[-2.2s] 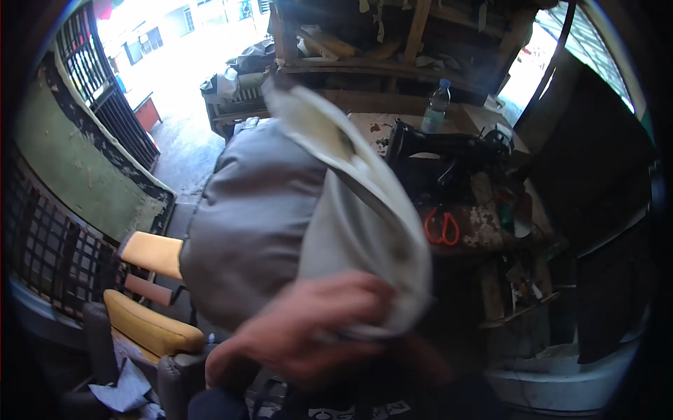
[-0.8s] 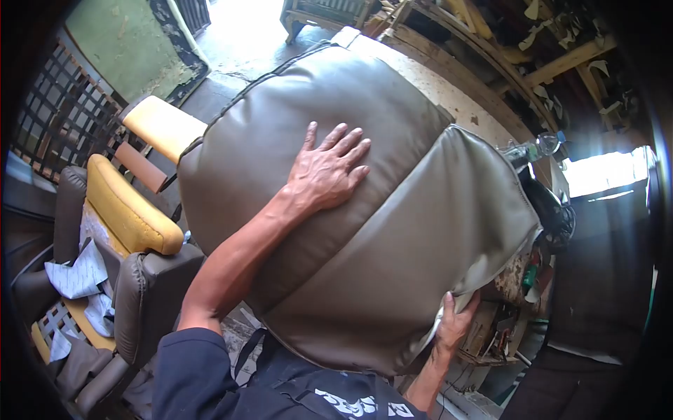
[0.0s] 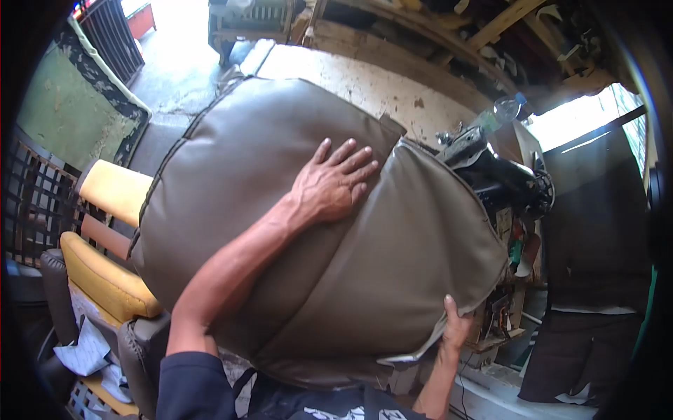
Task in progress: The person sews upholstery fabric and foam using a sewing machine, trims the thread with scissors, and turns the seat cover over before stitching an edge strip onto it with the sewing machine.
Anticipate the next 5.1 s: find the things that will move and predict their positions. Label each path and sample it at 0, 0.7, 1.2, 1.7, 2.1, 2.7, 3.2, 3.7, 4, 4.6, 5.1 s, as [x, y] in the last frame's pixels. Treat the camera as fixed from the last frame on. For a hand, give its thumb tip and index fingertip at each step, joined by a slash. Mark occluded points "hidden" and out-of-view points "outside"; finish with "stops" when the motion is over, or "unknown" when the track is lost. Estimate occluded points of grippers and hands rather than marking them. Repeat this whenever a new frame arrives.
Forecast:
brown vinyl seat cover with foam backing and white edge strip: [326, 241] [327, 245] [368, 399] [482, 366] [354, 212] [493, 289] [336, 225] [357, 237] [356, 229] [386, 317] [163, 337]
left hand: [362, 186]/[373, 161] [360, 188]/[371, 164] outside/[368, 412] outside/[177, 325] unknown
right hand: [449, 298]/[460, 289] [457, 310]/[460, 296] [526, 351]/[454, 266] outside [331, 291]/[319, 264] [407, 297]/[396, 279] [432, 270]/[432, 262] [430, 285]/[451, 276] [406, 295]/[419, 284] [427, 316]/[434, 310] [295, 234]/[309, 207]

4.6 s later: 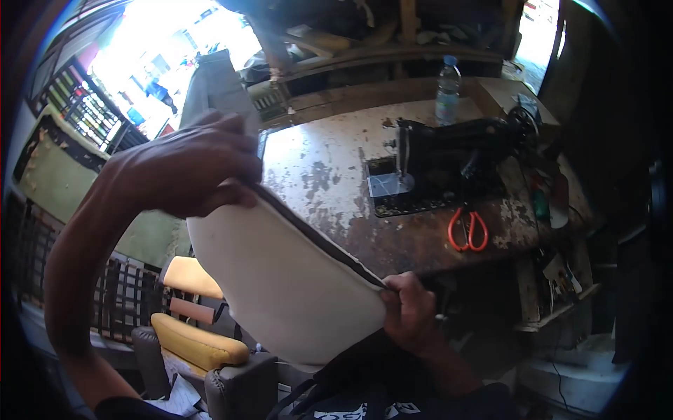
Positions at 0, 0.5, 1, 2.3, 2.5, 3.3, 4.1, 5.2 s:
brown vinyl seat cover with foam backing and white edge strip: [284, 273] [200, 309] [79, 248] [293, 261] [300, 236] [319, 257] [344, 266] [343, 260]
left hand: [230, 200]/[241, 187] [106, 264]/[101, 259] [77, 345]/[75, 338] [323, 150]/[334, 142] [356, 124]/[361, 112] [381, 184]/[371, 183] [390, 208]/[400, 195] [391, 200]/[399, 187]
right hand: [383, 290]/[387, 284] [256, 246]/[262, 232] [157, 92]/[143, 89] [341, 269]/[358, 262] [339, 243]/[358, 238] [376, 280]/[376, 283] [417, 292]/[415, 292] [521, 137]/[524, 130]

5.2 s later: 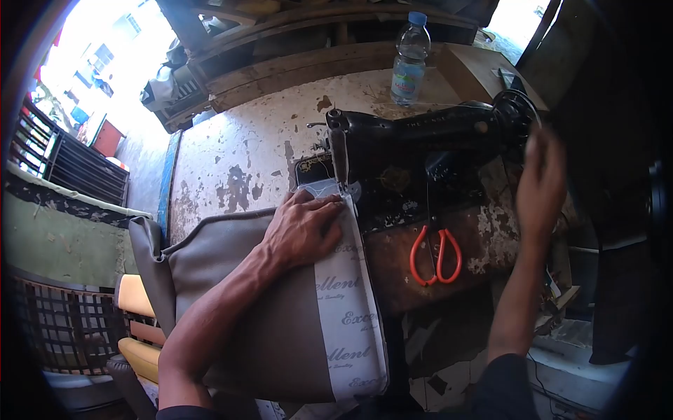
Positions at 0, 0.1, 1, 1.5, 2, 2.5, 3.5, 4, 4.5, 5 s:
brown vinyl seat cover with foam backing and white edge strip: [273, 315] [276, 312] [278, 305] [277, 302] [278, 300] [278, 295] [277, 294] [274, 286] [276, 303] [282, 309]
left hand: [330, 226]/[340, 203] [330, 226]/[341, 204] [328, 216]/[340, 197] [328, 213]/[339, 196] [332, 215]/[336, 197] [329, 210]/[337, 194] [328, 203]/[335, 191] [330, 196]/[331, 188] [341, 248]/[343, 218] [334, 242]/[341, 211]
right hand: [528, 143]/[529, 130] [526, 82]/[523, 82] [482, 67]/[489, 76] [534, 102]/[520, 93] [361, 150]/[357, 135] [347, 152]/[340, 144] [349, 161]/[338, 140] [351, 159]/[338, 139] [342, 174]/[338, 162] [356, 238]/[373, 223]

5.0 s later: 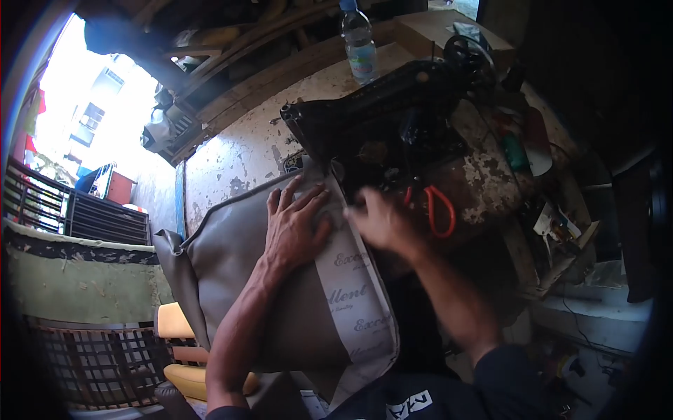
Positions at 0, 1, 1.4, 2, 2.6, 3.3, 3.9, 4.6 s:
brown vinyl seat cover with foam backing and white edge strip: [289, 289] [289, 292] [287, 281] [277, 258] [275, 253] [287, 276] [255, 253] [260, 240]
left hand: [325, 219]/[325, 191] [326, 219]/[331, 190] [328, 211]/[329, 184] [319, 198]/[324, 184] [315, 183]/[315, 179] [332, 213]/[333, 190] [329, 215]/[334, 188] [325, 202]/[329, 180]
right hand: [344, 212]/[361, 197] [349, 227]/[356, 237] [348, 217]/[354, 228] [342, 197]/[349, 211] [338, 184]/[345, 198] [355, 217]/[368, 222] [305, 133]/[301, 122] [300, 127]/[294, 124]

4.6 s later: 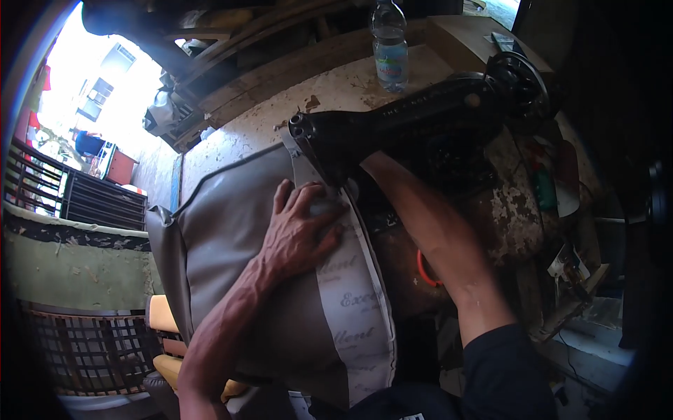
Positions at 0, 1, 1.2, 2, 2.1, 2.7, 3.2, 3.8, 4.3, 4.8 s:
brown vinyl seat cover with foam backing and white edge strip: [258, 257] [265, 258] [266, 269] [273, 292] [274, 293] [279, 371] [251, 339] [295, 325] [294, 317] [254, 271]
left hand: [335, 229]/[341, 202] [327, 224]/[338, 208] [323, 218]/[334, 204] [184, 313]/[179, 310] [180, 311]/[179, 315] outside outside [359, 411]/[370, 398] [344, 259]/[340, 221] [342, 257]/[341, 222]
right hand: [312, 130]/[306, 125] [315, 130]/[323, 127] [316, 126]/[322, 122] [377, 355]/[392, 350] [379, 356]/[390, 357] [331, 361]/[320, 347] [273, 342]/[258, 331] [373, 363]/[373, 356] [379, 366]/[398, 363] [327, 130]/[329, 130]

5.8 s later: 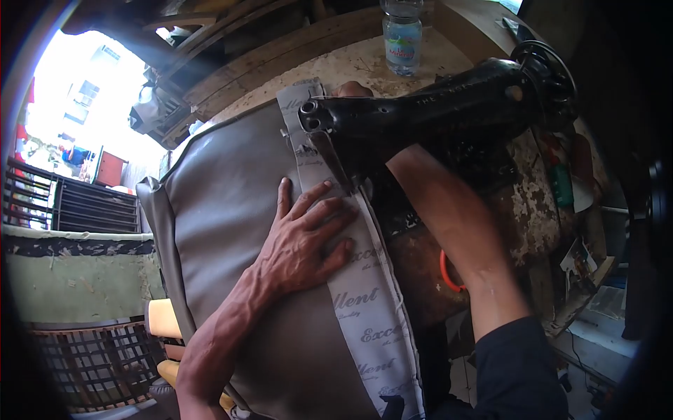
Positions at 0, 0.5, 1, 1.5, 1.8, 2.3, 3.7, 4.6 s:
brown vinyl seat cover with foam backing and white edge strip: [258, 247] [260, 231] [258, 218] [254, 213] [267, 242] [267, 250] [256, 227] [243, 242]
left hand: [341, 246]/[352, 213] [338, 234]/[350, 212] [335, 226]/[344, 211] [327, 208]/[330, 198] [326, 201]/[331, 193] [368, 275]/[359, 229] [344, 239]/[352, 214] [331, 230]/[331, 209]
right hand: [320, 115]/[326, 114] [314, 98]/[327, 101] [308, 90]/[322, 94] [304, 85]/[315, 84] [305, 93]/[319, 100] [330, 136]/[325, 136] [304, 102]/[315, 101] [340, 136]/[334, 122]

